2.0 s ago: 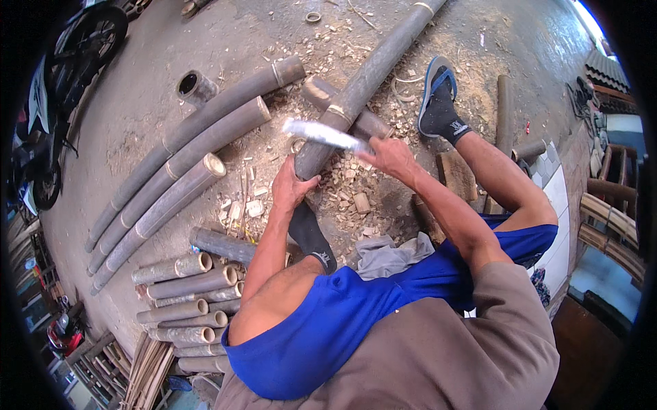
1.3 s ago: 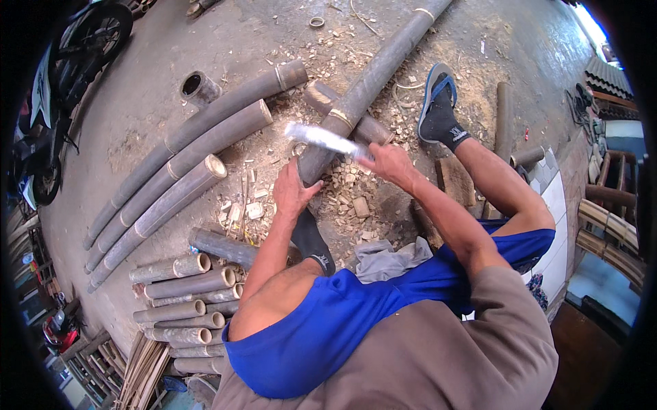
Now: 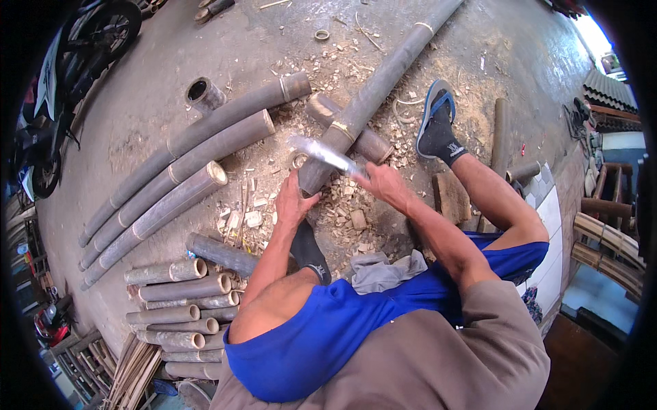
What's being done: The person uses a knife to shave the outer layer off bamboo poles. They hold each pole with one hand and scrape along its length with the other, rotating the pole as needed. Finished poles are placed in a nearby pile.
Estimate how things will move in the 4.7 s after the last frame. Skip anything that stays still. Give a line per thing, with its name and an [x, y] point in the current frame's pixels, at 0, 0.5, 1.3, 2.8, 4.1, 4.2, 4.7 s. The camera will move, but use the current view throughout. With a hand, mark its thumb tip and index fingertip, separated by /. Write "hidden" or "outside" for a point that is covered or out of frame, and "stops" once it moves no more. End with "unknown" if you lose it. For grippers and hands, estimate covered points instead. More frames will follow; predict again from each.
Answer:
long steel knife: [331, 157] [329, 159] [344, 132] [362, 117] [370, 121] [343, 146] [337, 158]
left hand: [319, 193]/[297, 165] [321, 194]/[302, 171] [323, 195]/[301, 170] [323, 192]/[305, 172] [329, 188]/[312, 176] [328, 184]/[310, 172] [325, 182]/[310, 170]
right hand: [358, 163]/[373, 167] [356, 164]/[375, 163] [360, 160]/[379, 164] [364, 156]/[380, 161] [374, 138]/[387, 148] [366, 160]/[384, 155] [367, 160]/[383, 159]

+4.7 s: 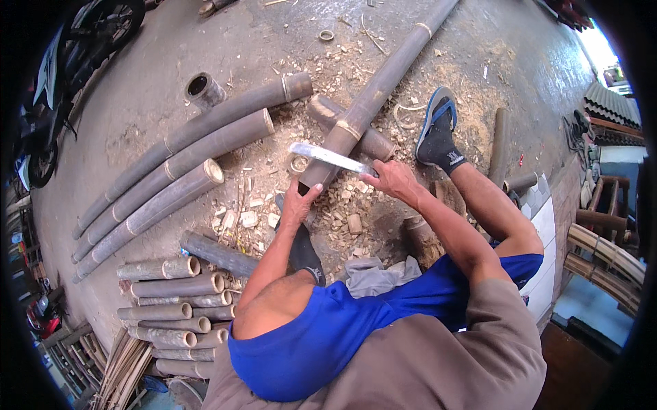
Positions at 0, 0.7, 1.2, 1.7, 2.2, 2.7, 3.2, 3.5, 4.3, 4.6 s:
long steel knife: [335, 159] [368, 121] [372, 105] [356, 127] [345, 146] [343, 151] [350, 135] [372, 124] [407, 156] [388, 181]
long grey-brown bamboo pole: [384, 82] [385, 81] [386, 77] [386, 77] [385, 76] [385, 76] [385, 75] [387, 70] [345, 76] [308, 111]
left hand: [322, 183]/[307, 170] [329, 182]/[310, 169] [323, 181]/[309, 168] [317, 178]/[307, 168] [314, 176]/[310, 171] [310, 174]/[313, 175] [321, 179]/[310, 171] [321, 180]/[304, 169] [242, 235]/[218, 208] [187, 304]/[160, 292]
right hand: [366, 163]/[381, 162] [380, 142]/[394, 143] [371, 149]/[385, 152] [366, 160]/[385, 163] [367, 162]/[386, 161] [370, 159]/[389, 161] [375, 154]/[393, 156] [384, 151]/[395, 160] [387, 156]/[397, 166] [376, 71]/[369, 84]

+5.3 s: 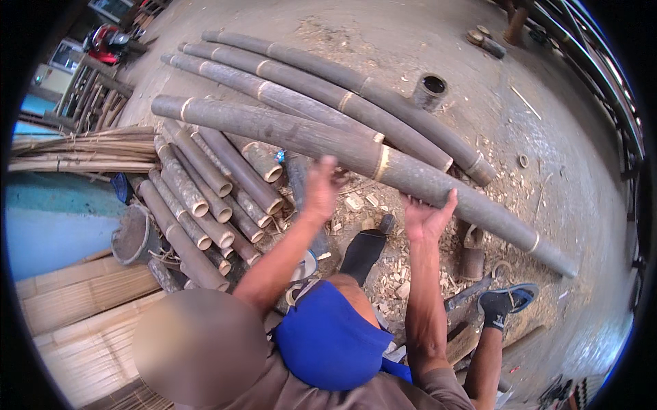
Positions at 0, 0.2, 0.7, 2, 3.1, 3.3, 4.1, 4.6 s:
long grey-brown bamboo pole: [370, 158] [359, 158] [341, 150] [283, 135] [276, 117] stops
long dark grey bamboo pole: [364, 87] [364, 87] [364, 87] [364, 87] [353, 89] [346, 84] [351, 146] [363, 186]
left hand: [310, 152]/[319, 143] [325, 136]/[331, 134] [293, 120]/[303, 128] [351, 158]/[349, 161] [377, 187]/[334, 159] [382, 182]/[339, 154] [370, 145]/[384, 148] [367, 179]/[374, 180]
right hand: [449, 189]/[429, 179] [426, 220]/[435, 208] [492, 249]/[503, 220] [390, 211]/[410, 190] [462, 173]/[471, 147] [466, 178]/[477, 153] [479, 275]/[497, 247] [482, 251]/[506, 234]

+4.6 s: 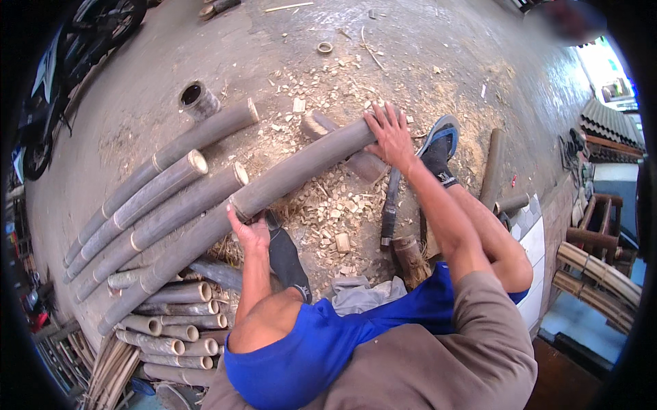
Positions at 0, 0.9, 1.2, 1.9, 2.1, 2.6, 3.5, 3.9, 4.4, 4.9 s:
long steel knife: [391, 200] [406, 199] [391, 130] [371, 139] [354, 150] [367, 145] [352, 151] [378, 140] [380, 142] [363, 147]
long dark grey bamboo pole: [246, 202] [249, 189] [255, 183] [257, 187] [252, 187] [253, 182] [253, 185] [252, 183] [250, 187] [250, 189]
left hand: [226, 206]/[237, 197] [293, 190]/[277, 156] [296, 192]/[284, 163] [294, 194]/[280, 160] [294, 192]/[277, 161] [294, 193]/[277, 163] [286, 194]/[271, 165] [285, 197]/[273, 165] [281, 198]/[269, 163] [279, 199]/[266, 166]
right hand: [371, 147]/[373, 114] [395, 198]/[400, 203] [393, 167]/[408, 173] [388, 159]/[398, 173] [380, 167]/[393, 177] [383, 168]/[397, 175] [379, 166]/[393, 173] [383, 165]/[395, 176] [393, 165]/[405, 174] [384, 162]/[396, 172]

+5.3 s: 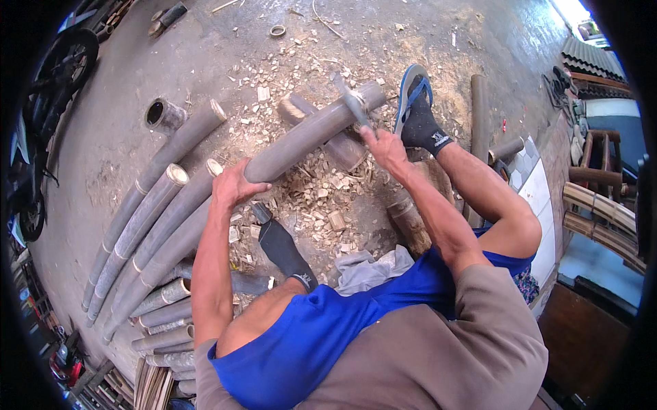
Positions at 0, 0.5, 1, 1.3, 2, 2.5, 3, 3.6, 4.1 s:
long steel knife: [355, 106] [338, 120] [352, 114] [377, 91] [368, 95] [357, 96] [347, 111] [348, 117] [332, 120]
right hand: [364, 132]/[380, 144] [369, 125]/[383, 136] [364, 135]/[380, 143] [366, 128]/[381, 138] [364, 126]/[379, 138] [366, 129]/[386, 138] [376, 121]/[394, 134] [370, 127]/[389, 137] [367, 128]/[382, 138]

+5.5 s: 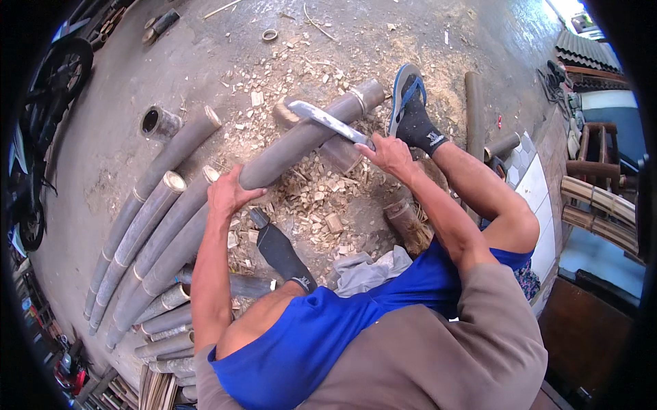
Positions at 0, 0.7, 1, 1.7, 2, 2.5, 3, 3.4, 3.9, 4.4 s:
long steel knife: [333, 124] [361, 99] [377, 99] [375, 98] [336, 118] [346, 112] [363, 101] [336, 118] [349, 110] [370, 89]
left hand: [262, 191]/[242, 165] [265, 188]/[245, 162] [265, 188]/[245, 159] [266, 188]/[247, 159] [265, 190]/[244, 161] [266, 188]/[244, 160] [268, 189]/[243, 164] [269, 186]/[246, 163] [266, 186]/[250, 166] [264, 182]/[254, 171]
right hand: [358, 146]/[381, 147] [368, 126]/[383, 137] [374, 120]/[385, 132] [378, 125]/[389, 136] [370, 127]/[384, 136] [376, 124]/[389, 135] [369, 132]/[386, 136] [367, 133]/[384, 141] [371, 126]/[386, 133] [372, 127]/[388, 133]

